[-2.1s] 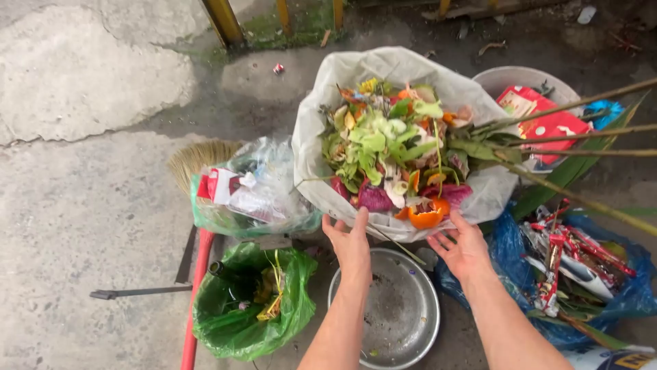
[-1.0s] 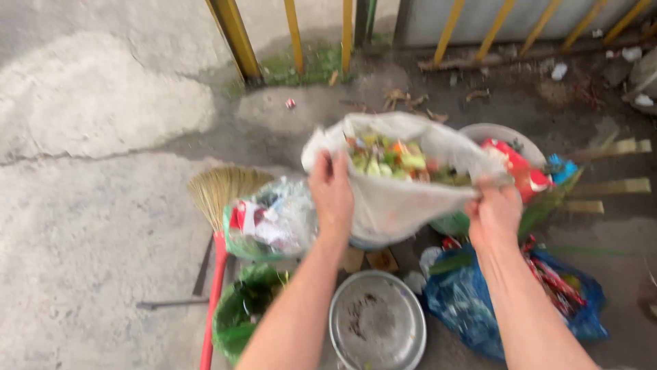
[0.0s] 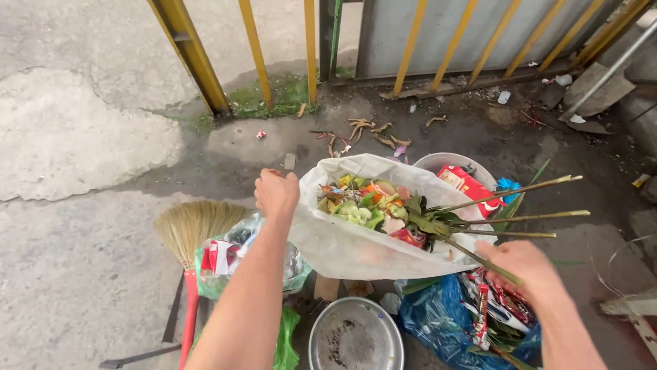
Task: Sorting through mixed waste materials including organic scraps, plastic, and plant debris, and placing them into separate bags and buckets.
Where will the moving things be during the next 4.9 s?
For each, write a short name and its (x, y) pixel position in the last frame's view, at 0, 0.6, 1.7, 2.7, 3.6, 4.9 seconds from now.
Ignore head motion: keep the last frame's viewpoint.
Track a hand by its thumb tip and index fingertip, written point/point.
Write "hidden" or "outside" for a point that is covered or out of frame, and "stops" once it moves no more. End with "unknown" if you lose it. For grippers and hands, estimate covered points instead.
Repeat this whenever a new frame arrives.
white plastic bag of vegetable scraps: (385, 216) (398, 244) (389, 231) (372, 217) (375, 224) (369, 225)
left hand: (288, 178)/(279, 177) (304, 190)/(303, 198) (296, 147)/(307, 117) (304, 256)/(320, 234) (354, 262)/(351, 273) (327, 259)/(319, 252)
right hand: (476, 247)/(487, 277) (425, 199)/(444, 184) (371, 205)/(381, 181) (367, 280)/(369, 284) (405, 310)/(405, 321) (434, 264)/(430, 266)

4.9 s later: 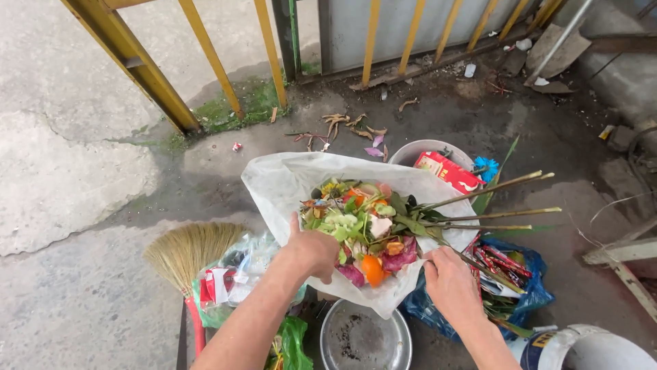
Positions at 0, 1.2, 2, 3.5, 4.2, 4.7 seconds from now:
blue plastic bag of mixed waste: (493, 286) (493, 286) (493, 286) (511, 302) (519, 332) (499, 363)
left hand: (329, 281)/(320, 276) (459, 319)/(448, 298) (487, 338)/(465, 313) (463, 283)/(424, 274) (466, 321)/(440, 316) outside
right hand: (429, 262)/(426, 263) (466, 320)/(468, 285) (534, 354)/(533, 340) (547, 297)/(551, 293) (576, 327)/(584, 332) (566, 337)/(560, 331)

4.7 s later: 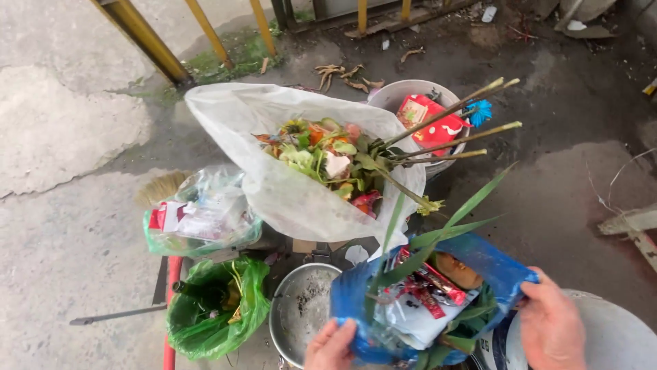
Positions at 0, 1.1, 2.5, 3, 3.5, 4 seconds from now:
blue plastic bag of mixed waste: (431, 298) (295, 295) (286, 295) (276, 315) (240, 338) (247, 331)
left hand: (352, 323)/(359, 333) (223, 280)/(222, 289) (230, 283)/(233, 288) (225, 343)/(239, 343) outside (224, 355)/outside
right hand: (528, 284)/(523, 278) (389, 260)/(405, 249) (360, 262)/(365, 273) (359, 266)/(370, 279) (305, 260)/(306, 261) (291, 249)/(307, 260)

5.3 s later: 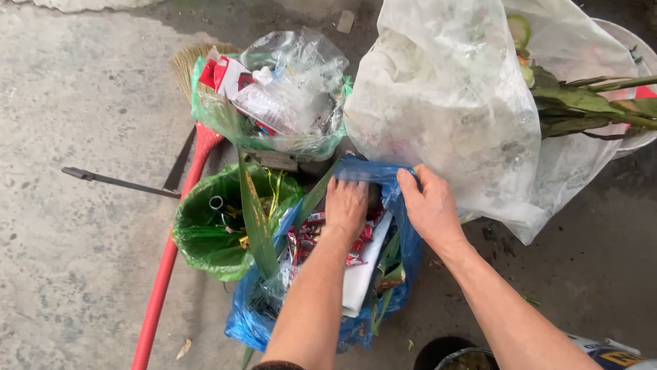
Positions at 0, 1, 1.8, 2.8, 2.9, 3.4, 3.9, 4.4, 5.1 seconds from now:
blue plastic bag of mixed waste: (328, 262) (353, 261) stops
round brown-green fruit half: hidden (356, 209) (339, 212) outside outside (453, 49) (414, 40) (419, 47) (419, 47)
stack of stained white paper: (361, 267) (361, 267) (361, 267) (361, 267) (361, 267) (361, 267) (361, 267) (361, 267) (347, 287)
left hand: (362, 201)/(365, 185) (343, 211)/(346, 197) (313, 195)/(314, 195) outside outside (460, 93)/(443, 92) (382, 104)/(372, 103) (439, 83)/(443, 62) (330, 302)/(324, 293)
right hand: (404, 173)/(410, 198) (348, 201)/(364, 196) (324, 213)/(339, 192) outside outside (464, 71)/(495, 3) (406, 64)/(425, 6) (455, 82)/(469, 45) (346, 289)/(355, 293)

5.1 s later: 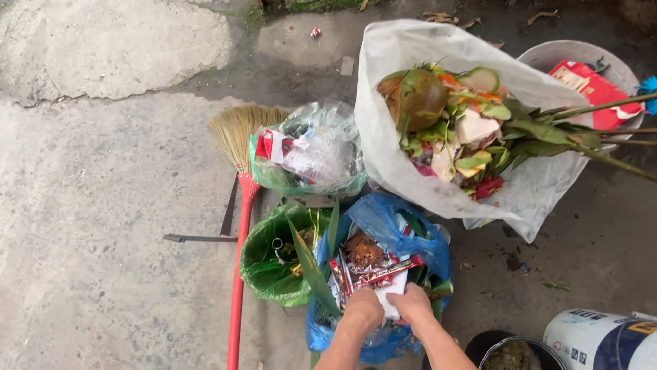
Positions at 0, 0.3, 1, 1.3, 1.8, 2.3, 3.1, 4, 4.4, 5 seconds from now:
stack of stained white paper: (388, 293) (391, 285) (410, 283) (418, 320) (385, 279) (358, 229) (293, 145) (283, 147) (284, 138) (297, 153)
left hand: (376, 307)/(369, 300) (355, 295)/(350, 298) (363, 284)/(374, 308) (371, 277)/(387, 292) (431, 291)/(374, 290) (344, 229)/(342, 214) (260, 141)/(251, 141) (263, 137)/(256, 135) (281, 121)/(279, 113) (298, 155)/(310, 172)
right hand: (389, 294)/(396, 296) (409, 275)/(423, 260) (461, 284)/(455, 282) (473, 331)/(465, 328) (407, 342)/(419, 347) (352, 294)/(346, 226) (332, 163)/(306, 152) (304, 139)/(292, 149) (297, 159)/(297, 167) (306, 192)/(298, 193)

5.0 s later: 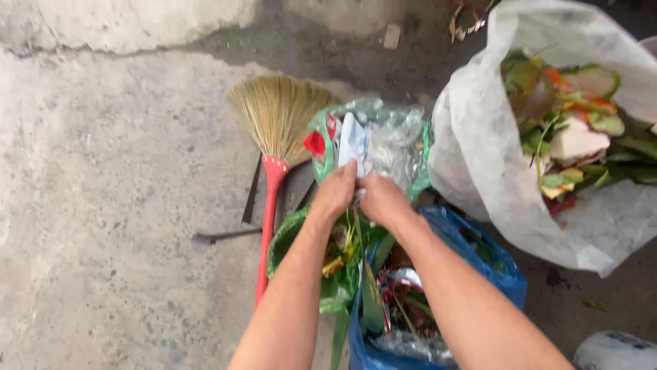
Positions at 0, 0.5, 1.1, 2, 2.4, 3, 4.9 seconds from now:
stack of stained white paper: (352, 154) (363, 153) (351, 181) (365, 192) stops
crumpled clear plastic wrapper: (411, 347) (411, 347) (411, 347) (411, 347) (431, 311) (427, 305) (337, 297)
left hand: (356, 158)/(360, 174) (363, 156)/(358, 147) (347, 163)/(355, 150) (430, 155)/(432, 129) (445, 338)/(425, 286) (458, 327)/(409, 289) outside
right hand: (360, 202)/(347, 200) (380, 189)/(373, 177) (380, 256)/(380, 226) (483, 351)/(438, 295) (440, 322)/(431, 327) (450, 322)/(439, 318) outside

